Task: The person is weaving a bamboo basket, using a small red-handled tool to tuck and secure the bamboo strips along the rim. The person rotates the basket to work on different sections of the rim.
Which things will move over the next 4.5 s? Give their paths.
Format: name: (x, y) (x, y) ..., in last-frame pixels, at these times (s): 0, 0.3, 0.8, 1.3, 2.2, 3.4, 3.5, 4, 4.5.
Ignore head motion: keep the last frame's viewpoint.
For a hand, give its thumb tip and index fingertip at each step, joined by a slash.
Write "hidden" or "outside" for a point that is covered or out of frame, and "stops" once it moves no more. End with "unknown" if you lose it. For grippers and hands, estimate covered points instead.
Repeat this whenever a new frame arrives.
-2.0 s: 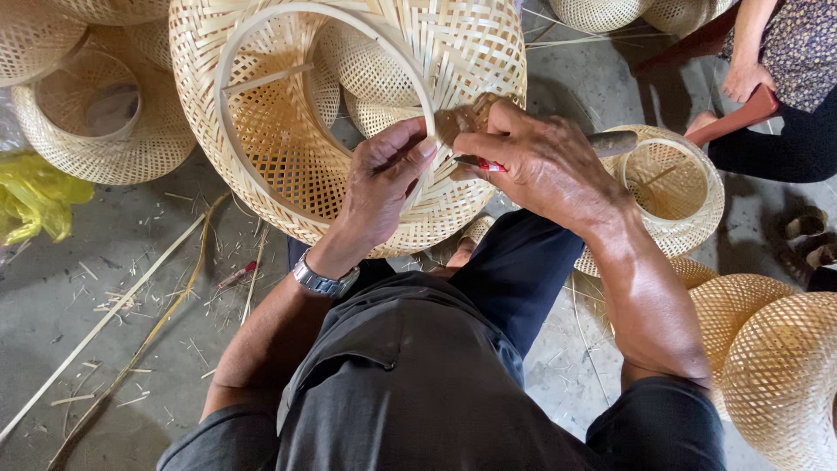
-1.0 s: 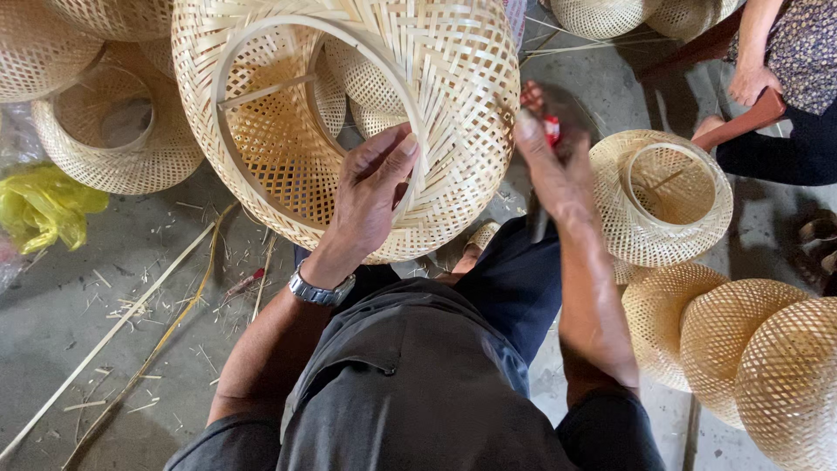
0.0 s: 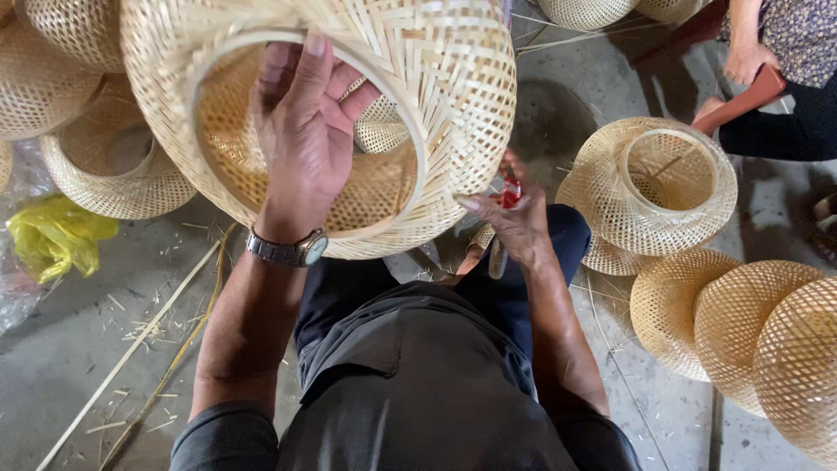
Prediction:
round woven bamboo basket: (319, 102) (306, 97) (291, 101) (272, 95) (244, 102) (291, 94) (290, 93) (291, 111) (298, 115)
small red-handled tool: (510, 194) (513, 195) (521, 196) (511, 155) (481, 164) (490, 165) (504, 182) (471, 208) (461, 219)
left hand: (311, 45)/(321, 34) (326, 35)/(340, 12) (325, 43)/(337, 20) (350, 76)/(358, 63) (352, 92)/(354, 68) (361, 112)/(374, 111) (359, 100)/(368, 98) (346, 109)/(358, 97) (343, 113)/(347, 96)
right hand: (465, 201)/(492, 149) (479, 187)/(484, 166) (468, 182)/(495, 140) (459, 147)/(504, 83) (429, 160)/(468, 96) (436, 166)/(483, 97) (468, 169)/(509, 128) (417, 219)/(436, 142) (412, 228)/(440, 147)

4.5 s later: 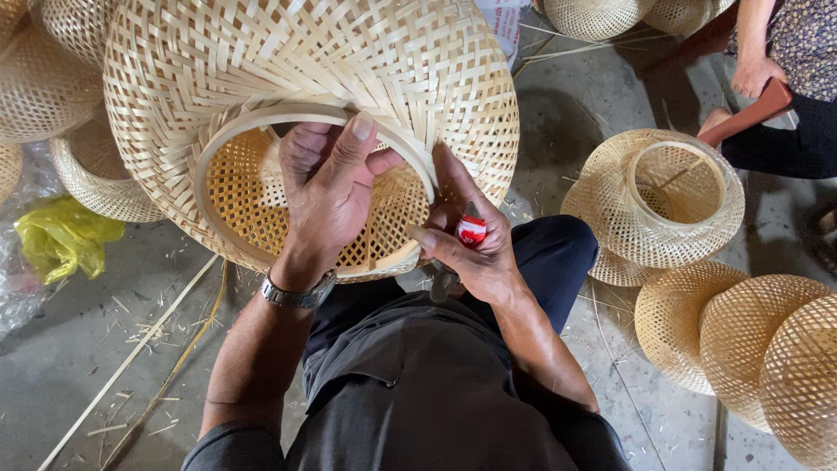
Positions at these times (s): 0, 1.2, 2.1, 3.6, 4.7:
round woven bamboo basket: (311, 126) (299, 129) (298, 122) (295, 110) (343, 112)
small red-handled tool: (471, 230) (438, 226) (458, 233) (504, 140) (509, 210)
left hand: (357, 125)/(362, 109) (368, 130)/(375, 117) (347, 124)/(353, 109) (430, 209)/(428, 195) (442, 158)/(438, 148)
right hand: (421, 238)/(450, 158) (397, 231)/(451, 145) (406, 231)/(447, 151) (453, 175)/(488, 64) (480, 211)/(507, 163)

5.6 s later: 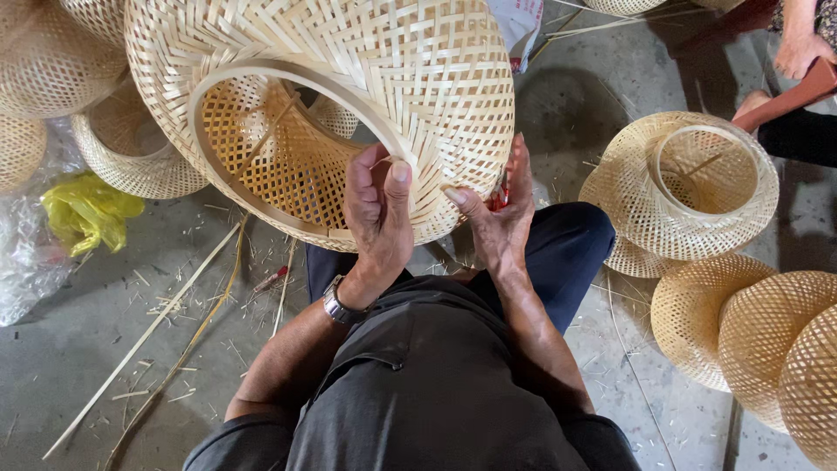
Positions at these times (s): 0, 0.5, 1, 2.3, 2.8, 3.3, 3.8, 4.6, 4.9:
round woven bamboo basket: (320, 99) (314, 96) (321, 99) (334, 96) (338, 86) (327, 84) (261, 74) (238, 90) (238, 94)
small red-handled tool: (501, 196) (501, 194) (540, 168) (528, 175) (514, 193) (495, 202) (503, 225) (478, 195) (466, 187)
left hand: (401, 171)/(395, 147) (399, 178)/(381, 142) (429, 185)/(407, 154) (384, 119)/(394, 91) (416, 131)/(411, 116) (425, 130)/(398, 83) (389, 140)/(357, 90) (409, 167)/(387, 136) (416, 172)/(390, 135)
right hand: (453, 191)/(510, 131) (446, 191)/(503, 129) (482, 171)/(557, 94) (472, 186)/(503, 108) (464, 192)/(499, 136) (448, 204)/(481, 151) (522, 183)/(473, 182) (470, 207)/(493, 147) (453, 199)/(488, 127)

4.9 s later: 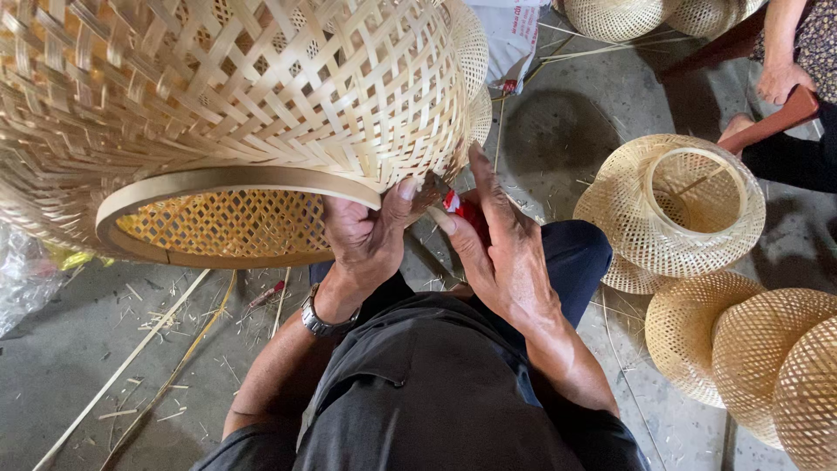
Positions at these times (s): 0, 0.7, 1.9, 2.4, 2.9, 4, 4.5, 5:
round woven bamboo basket: (229, 113) (214, 126) (211, 128) (217, 126) (217, 128) (285, 125) (286, 132) (290, 135)
small red-handled tool: (456, 204) (451, 198) (442, 195) (444, 195) (445, 193) (476, 214) (450, 198) (484, 206)
left hand: (407, 189)/(381, 152) (413, 183)/(412, 156) (415, 184)/(399, 157) (416, 183)/(398, 157) (414, 184)/(391, 154) (354, 169)/(347, 140) (367, 174)/(365, 147) (367, 183)/(360, 157)
right hand: (443, 215)/(478, 146) (444, 213)/(484, 139) (436, 212)/(476, 136) (437, 208)/(480, 134) (434, 202)/(467, 142) (433, 228)/(458, 162) (408, 191)/(409, 154) (417, 194)/(429, 158)

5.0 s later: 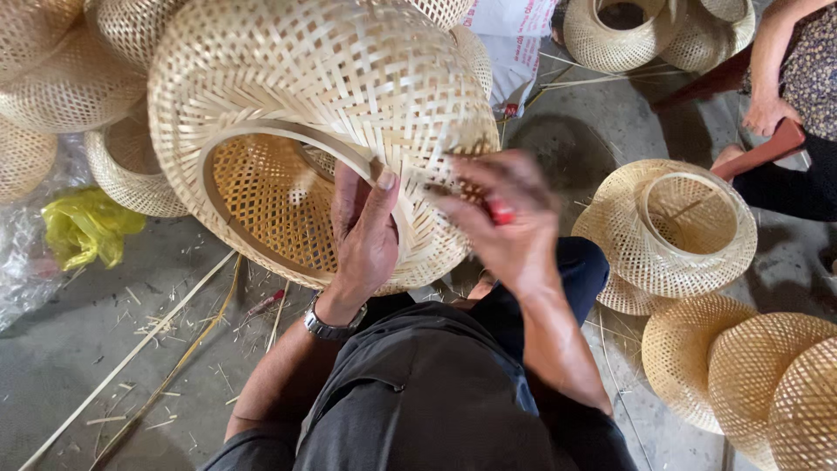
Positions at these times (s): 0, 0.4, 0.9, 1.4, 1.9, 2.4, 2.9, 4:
round woven bamboo basket: (323, 139) (382, 152) (455, 123) (517, 108) (501, 109) (480, 114) (451, 103) (434, 124)
small red-handled tool: (500, 212) (548, 199) (560, 238) (491, 290) (539, 239) (604, 170) (622, 157) (571, 219)
left hand: (391, 186)/(385, 163) (422, 197)/(435, 166) (490, 123)/(478, 74) (450, 97)/(463, 91) (349, 91)/(372, 45) (302, 86)/(353, 57) (284, 103)/(319, 65) (303, 174)/(331, 152)
right hand: (436, 199)/(450, 166) (551, 166)/(531, 177) (582, 207)/(555, 210) (521, 228)/(507, 210) (591, 179)/(554, 153) (632, 130)/(607, 150) (609, 130)/(591, 149) (547, 219)/(555, 191)

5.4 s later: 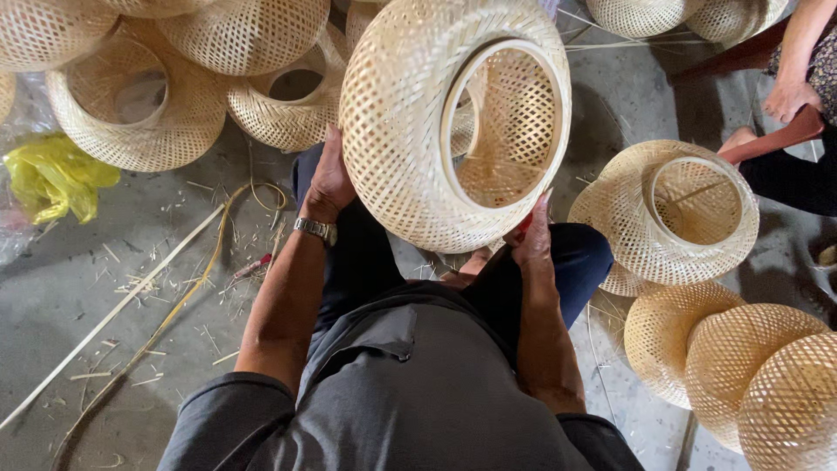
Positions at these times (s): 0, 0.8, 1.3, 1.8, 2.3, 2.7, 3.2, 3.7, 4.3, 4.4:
round woven bamboo basket: (455, 120) (470, 127) (474, 137) (568, 25) hidden hidden hidden hidden hidden hidden
small red-handled tool: (519, 230) (506, 225) (518, 193) (564, 73) outside (478, 186) (476, 229) (646, 229) (619, 215) (621, 208)
left hand: (329, 120)/(373, 109) (415, 130)/(425, 99) (423, 117)/(419, 96) (412, 175)/(403, 158) (414, 186)/(406, 159) (431, 205)/(440, 203) (465, 271)/(464, 276) (368, 186)/(359, 149) (342, 172)/(313, 137) (338, 173)/(309, 142)
right hand: (549, 194)/(519, 201) (495, 217)/(502, 182) (487, 194)/(504, 175) (519, 81)/(585, 32) outside (483, 167)/(467, 174) (473, 214)/(466, 217) (626, 224)/(614, 211) (605, 222)/(651, 210) (608, 218)/(662, 202)

